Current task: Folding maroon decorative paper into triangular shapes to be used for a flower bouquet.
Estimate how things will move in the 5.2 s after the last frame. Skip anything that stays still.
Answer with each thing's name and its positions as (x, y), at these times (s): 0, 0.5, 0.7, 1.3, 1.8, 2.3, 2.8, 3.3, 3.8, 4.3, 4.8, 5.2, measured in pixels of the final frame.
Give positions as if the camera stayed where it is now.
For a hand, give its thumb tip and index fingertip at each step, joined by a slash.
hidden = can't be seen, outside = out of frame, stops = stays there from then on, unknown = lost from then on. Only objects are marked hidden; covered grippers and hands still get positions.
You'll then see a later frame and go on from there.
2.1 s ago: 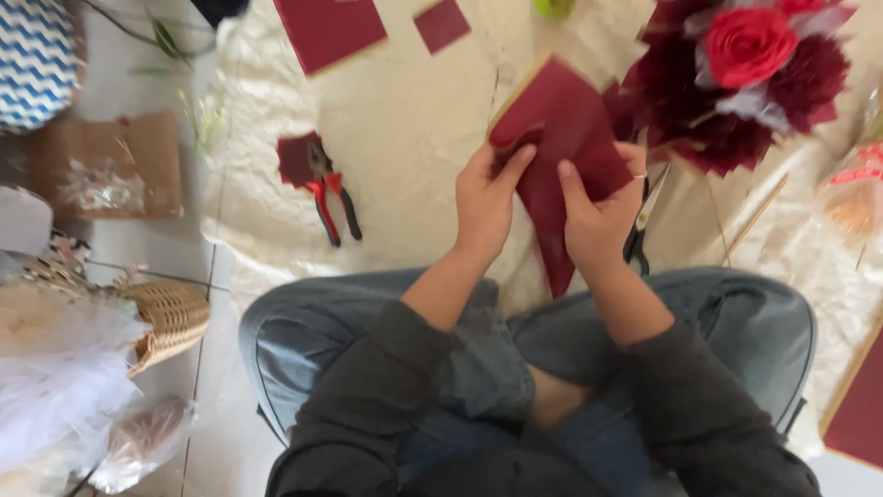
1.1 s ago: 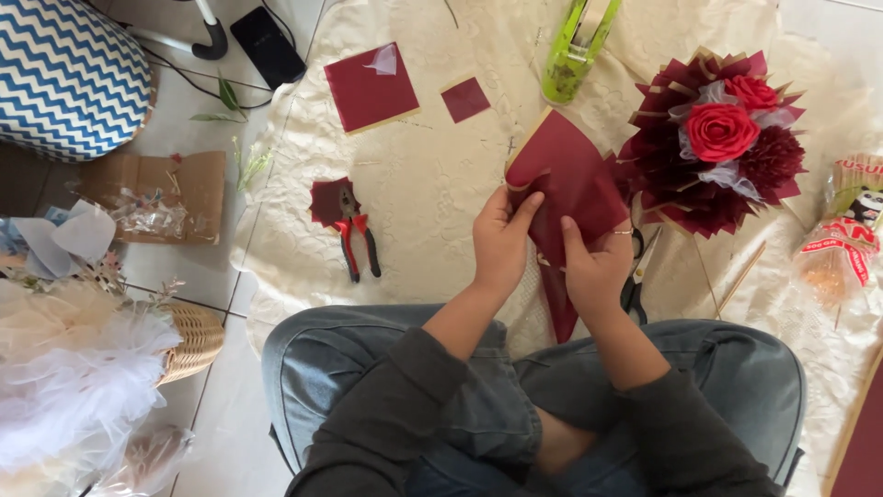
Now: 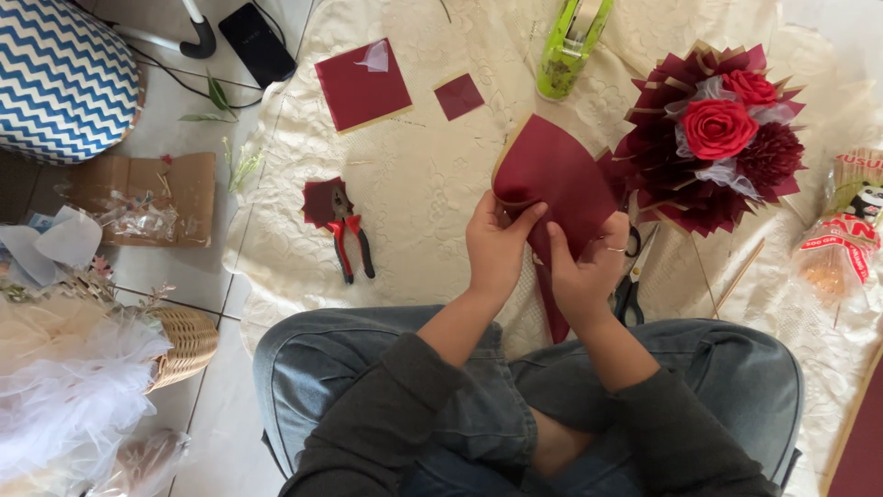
maroon gold-edged paper sheet: (555, 186) (553, 182) (547, 183) (562, 190) (560, 182) (534, 165) (597, 231) (619, 250) (609, 262) (599, 266) (606, 278) (607, 279)
left hand: (547, 206)/(526, 187) (538, 202)/(516, 183) (541, 204)/(518, 185) (550, 216)/(535, 198) (554, 219)/(544, 196) (532, 213)/(525, 195) (532, 259)/(564, 233) (554, 270)/(535, 253) (581, 302)/(543, 252) (579, 302)/(547, 255) (587, 321)/(565, 275) (584, 315)/(569, 273)
right hand: (548, 221)/(584, 216) (534, 228)/(584, 191) (533, 226)/(575, 199) (552, 222)/(566, 200) (553, 225)/(577, 193) (541, 244)/(584, 185) (596, 276)/(619, 259) (622, 296)/(664, 307) (590, 299)/(624, 309) (573, 321)/(629, 310) (586, 313)/(652, 318) (582, 305)/(623, 272)

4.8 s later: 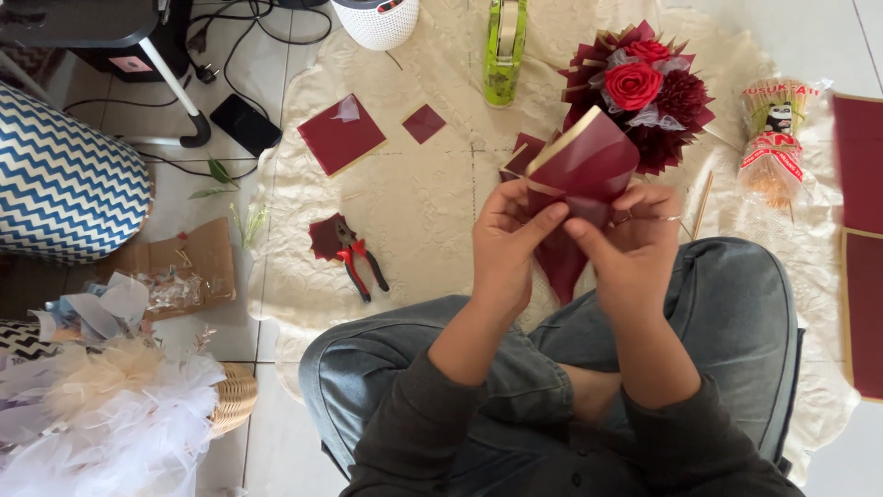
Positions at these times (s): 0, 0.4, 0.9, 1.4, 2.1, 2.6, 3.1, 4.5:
maroon gold-edged paper sheet: (577, 179) (579, 184) (590, 182) (579, 178) (575, 182) (579, 184) (582, 193) (543, 188)
left hand: (571, 208)/(545, 185) (567, 204)/(547, 183) (572, 205)/(565, 184) (562, 206)/(552, 194) (567, 211)/(553, 188) (579, 220)/(549, 181) (562, 206)/(549, 184) (548, 199)/(533, 180)
right hand: (572, 218)/(624, 207) (569, 220)/(592, 185) (590, 213)/(600, 179) (572, 222)/(585, 187) (579, 223)/(591, 195) (578, 214)/(596, 181) (572, 219)/(586, 188) (540, 249)/(550, 239)

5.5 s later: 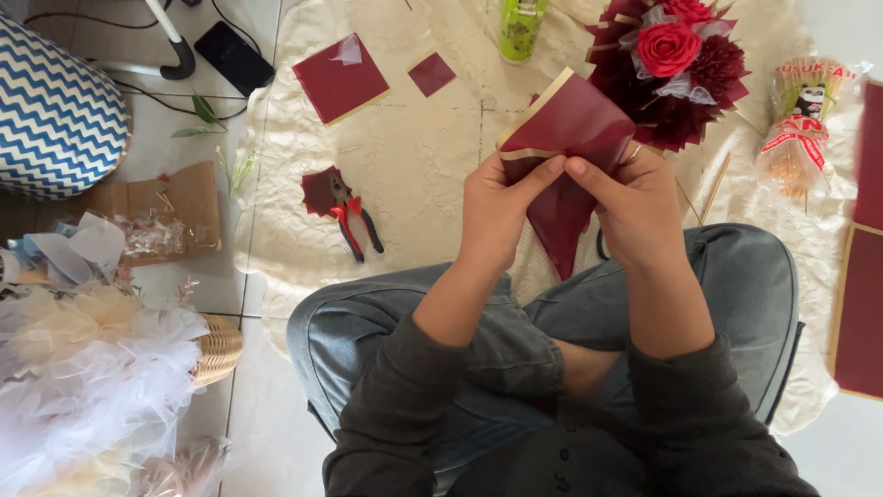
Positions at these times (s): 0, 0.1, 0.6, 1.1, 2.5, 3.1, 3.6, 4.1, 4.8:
maroon gold-edged paper sheet: (566, 145) (565, 145) (568, 147) (569, 149) (572, 149) (573, 152) (571, 149) (568, 148) (541, 130)
left hand: (566, 160)/(553, 150) (566, 160)/(553, 147) (573, 165)/(560, 147) (573, 163)/(561, 152) (579, 170)/(565, 158) (577, 166)/(564, 157) (572, 162)/(563, 157) (571, 165)/(561, 157) (545, 143)/(537, 139)

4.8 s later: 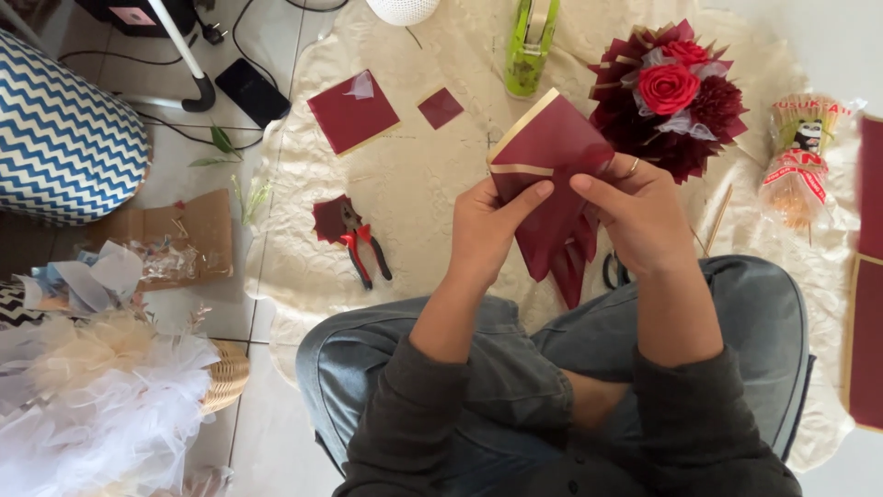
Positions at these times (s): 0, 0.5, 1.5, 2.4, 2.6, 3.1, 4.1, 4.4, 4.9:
maroon gold-edged paper sheet: (549, 168) (426, 122) (442, 109) (444, 110) (444, 111) (459, 115) (466, 147) (464, 156) (489, 150)
left hand: (553, 182)/(546, 178) (429, 142)/(421, 135) (444, 122)/(439, 141) (449, 119)/(445, 136) (448, 122)/(444, 139) (459, 130)/(458, 142) (471, 167)/(473, 157) (470, 176)/(469, 180) (484, 175)/(485, 163)
right hand: (576, 182)/(579, 170) (552, 108)/(543, 133) (541, 35)/(543, 45) (541, 59)/(542, 74) (525, 70)/(531, 78) (507, 107)/(491, 93) (486, 150)/(488, 117) (489, 150)/(495, 114) (491, 158)/(548, 49)

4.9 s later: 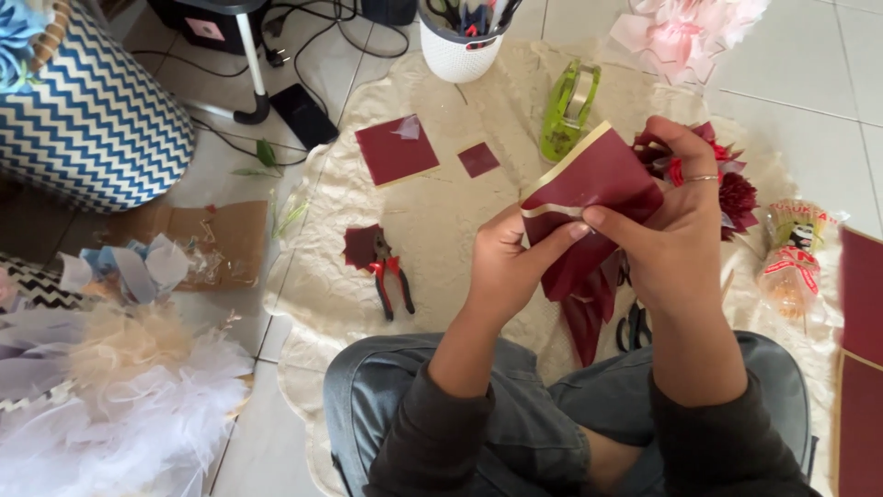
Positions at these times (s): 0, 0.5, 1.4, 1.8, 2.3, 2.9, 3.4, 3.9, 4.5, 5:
maroon gold-edged paper sheet: (586, 204) (583, 204) (579, 223) (582, 223) (581, 229) (592, 237) (586, 227) (581, 236) (582, 236) (580, 245)
left hand: (578, 226)/(577, 215) (575, 219)/(571, 218) (576, 221)/(565, 206) (578, 219)/(571, 213) (596, 231)/(569, 203) (598, 239)/(553, 190) (593, 234)/(550, 195) (588, 231)/(530, 186) (592, 242)/(533, 185) (594, 239)/(535, 182)
right hand: (589, 212)/(656, 130) (587, 202)/(656, 137) (579, 220)/(641, 155) (590, 225)/(624, 161) (581, 244)/(627, 176) (595, 243)/(647, 187) (593, 237)/(635, 192) (583, 246)/(633, 206) (587, 241)/(633, 206) (583, 252)/(629, 216)

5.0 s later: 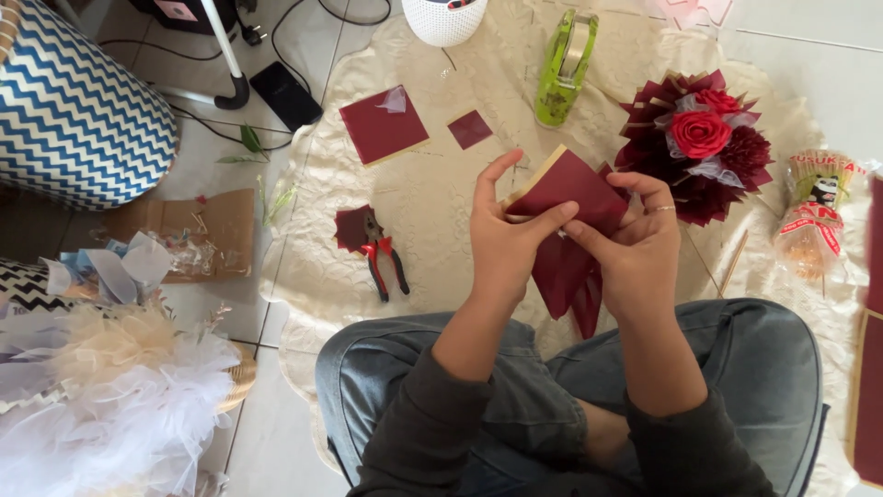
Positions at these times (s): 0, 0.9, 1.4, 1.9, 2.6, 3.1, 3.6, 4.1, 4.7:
maroon gold-edged paper sheet: (567, 217) (601, 223) (613, 230) (489, 212) (533, 262) (508, 232) (463, 193) stops
bunch of folded maroon paper cones: (588, 297) (588, 297) (588, 297) (588, 297) (588, 297) (588, 297) (588, 297) (632, 225) (628, 190)
left hand: (577, 211)/(516, 151) (611, 228)/(564, 167) (604, 231)/(539, 165) (490, 201)/(445, 200) (542, 293)/(520, 297) (519, 262)/(509, 261) (520, 249)/(494, 250) (592, 249)/(544, 248) (563, 233)/(528, 228)
right hand: (570, 225)/(620, 182) (590, 232)/(612, 213) (600, 239)/(627, 223) (710, 247)/(735, 267) (544, 376)/(550, 376) (527, 373)/(533, 372) (531, 368)/(554, 376) (614, 233)/(633, 230) (603, 221)/(610, 223)

